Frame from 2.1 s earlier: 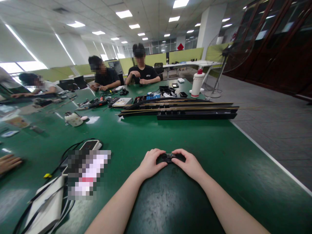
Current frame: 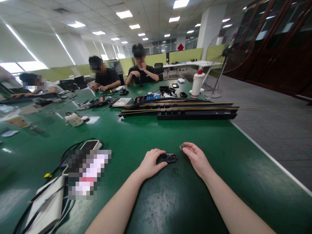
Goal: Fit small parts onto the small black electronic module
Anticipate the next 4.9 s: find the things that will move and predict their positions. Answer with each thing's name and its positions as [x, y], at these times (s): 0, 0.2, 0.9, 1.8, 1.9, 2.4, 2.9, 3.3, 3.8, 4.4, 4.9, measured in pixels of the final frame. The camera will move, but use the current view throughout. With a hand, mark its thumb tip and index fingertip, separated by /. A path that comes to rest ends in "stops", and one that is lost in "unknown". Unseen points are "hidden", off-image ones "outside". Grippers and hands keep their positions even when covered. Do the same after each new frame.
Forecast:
small grey metal part: [182, 146] [183, 145] [186, 144] [190, 144] [190, 143] [189, 143] [171, 156] stops
right hand: [183, 148]/[184, 145] [184, 147]/[184, 144] [187, 146]/[188, 143] [191, 145]/[191, 142] [191, 145]/[191, 142] [190, 146]/[190, 142] [173, 159]/[171, 155] [171, 164]/[168, 160] [173, 164]/[168, 157] stops

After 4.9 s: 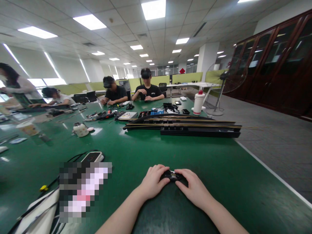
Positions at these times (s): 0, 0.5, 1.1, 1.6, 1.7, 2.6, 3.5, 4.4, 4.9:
small grey metal part: [173, 174] [173, 175] [173, 174] [173, 175] [173, 175] [174, 176] [183, 166] [190, 162] [192, 161]
right hand: [178, 181]/[174, 173] [178, 182]/[174, 173] [178, 182]/[174, 173] [177, 182]/[174, 173] [177, 182]/[173, 174] [177, 182]/[174, 177] [184, 169]/[183, 166] [192, 163]/[190, 161] [194, 162]/[192, 160]

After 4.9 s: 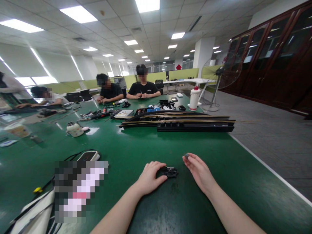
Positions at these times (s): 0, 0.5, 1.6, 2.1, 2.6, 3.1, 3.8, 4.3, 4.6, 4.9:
small grey metal part: [187, 155] [187, 155] [187, 155] [187, 155] [179, 159] [173, 167] [170, 169] stops
right hand: [189, 157]/[187, 155] [189, 156]/[188, 155] [189, 157]/[188, 154] [188, 157]/[187, 154] [181, 162]/[179, 158] [175, 171]/[173, 165] [172, 177]/[168, 172] [174, 176]/[169, 172] [173, 178]/[169, 173] [174, 179]/[170, 168]

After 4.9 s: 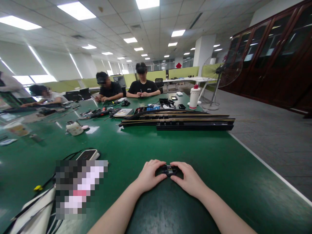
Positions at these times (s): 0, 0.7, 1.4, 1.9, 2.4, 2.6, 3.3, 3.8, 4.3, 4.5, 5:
small grey metal part: [170, 168] [170, 168] [169, 167] [169, 168] [169, 168] [168, 168] [169, 168] [174, 163] [178, 158] [180, 157] [183, 155]
right hand: [174, 177]/[170, 166] [174, 176]/[170, 166] [174, 173]/[170, 164] [172, 174]/[168, 165] [173, 176]/[169, 171] [173, 176]/[169, 171] [172, 175]/[170, 171] [175, 166]/[174, 162] [180, 159]/[180, 156] [182, 157]/[181, 155] [185, 155]/[184, 153]

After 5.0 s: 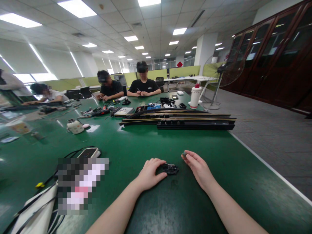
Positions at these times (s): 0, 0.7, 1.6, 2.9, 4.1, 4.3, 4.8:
small grey metal part: [184, 154] [185, 154] [182, 155] [169, 167] stops
right hand: [186, 154]/[185, 152] [187, 154]/[186, 152] [184, 156]/[183, 153] [172, 175]/[169, 170] [172, 172]/[169, 169] [173, 170]/[170, 170] [176, 164]/[171, 163]

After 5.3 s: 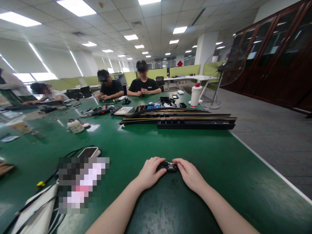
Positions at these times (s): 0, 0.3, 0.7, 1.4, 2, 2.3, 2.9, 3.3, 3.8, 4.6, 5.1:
small grey metal part: [171, 166] [171, 165] [171, 165] [171, 168] [172, 166] [174, 163] [180, 157] [183, 154] [185, 152] stops
right hand: [178, 163]/[172, 163] [178, 163]/[172, 163] [177, 164]/[171, 163] [172, 174]/[169, 167] [174, 171]/[171, 166] [175, 166]/[174, 161] [180, 158]/[180, 155] [184, 155]/[183, 153] [187, 153]/[186, 151] stops

